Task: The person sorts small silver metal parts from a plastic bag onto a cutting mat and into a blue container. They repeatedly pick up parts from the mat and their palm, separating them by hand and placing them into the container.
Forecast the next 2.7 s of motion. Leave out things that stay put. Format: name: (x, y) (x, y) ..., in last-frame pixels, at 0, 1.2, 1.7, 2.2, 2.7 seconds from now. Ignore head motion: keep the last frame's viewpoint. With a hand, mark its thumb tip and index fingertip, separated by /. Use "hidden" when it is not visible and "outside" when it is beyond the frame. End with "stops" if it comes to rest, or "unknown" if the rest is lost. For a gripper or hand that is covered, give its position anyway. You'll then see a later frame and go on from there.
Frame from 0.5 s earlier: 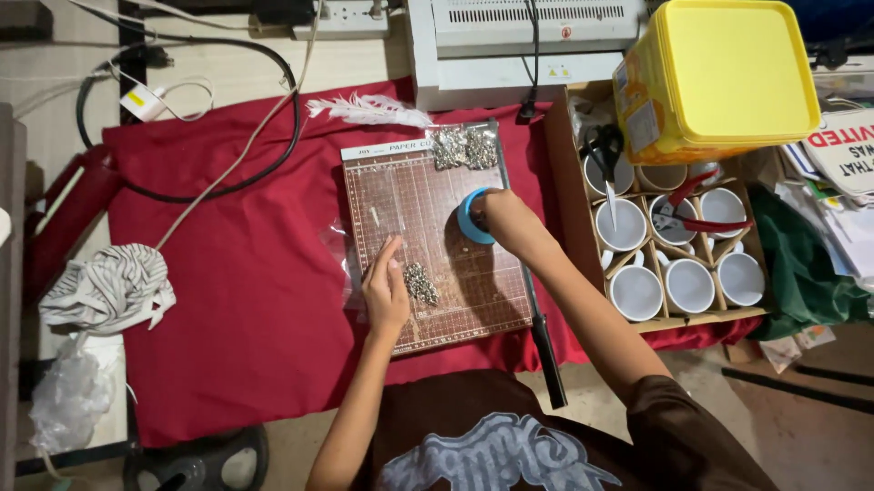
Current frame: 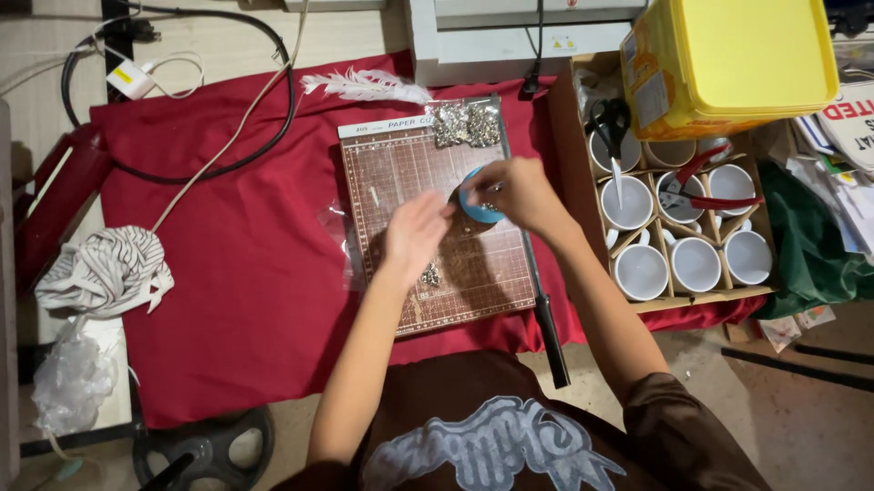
left hand: (412, 199)/(432, 191) (365, 214)/(392, 193) (359, 209)/(383, 184) (367, 206)/(397, 184) (359, 211)/(383, 186)
right hand: (474, 200)/(468, 185) (404, 246)/(401, 230) (416, 244)/(420, 235) (384, 250)/(391, 235) (419, 255)/(423, 244)

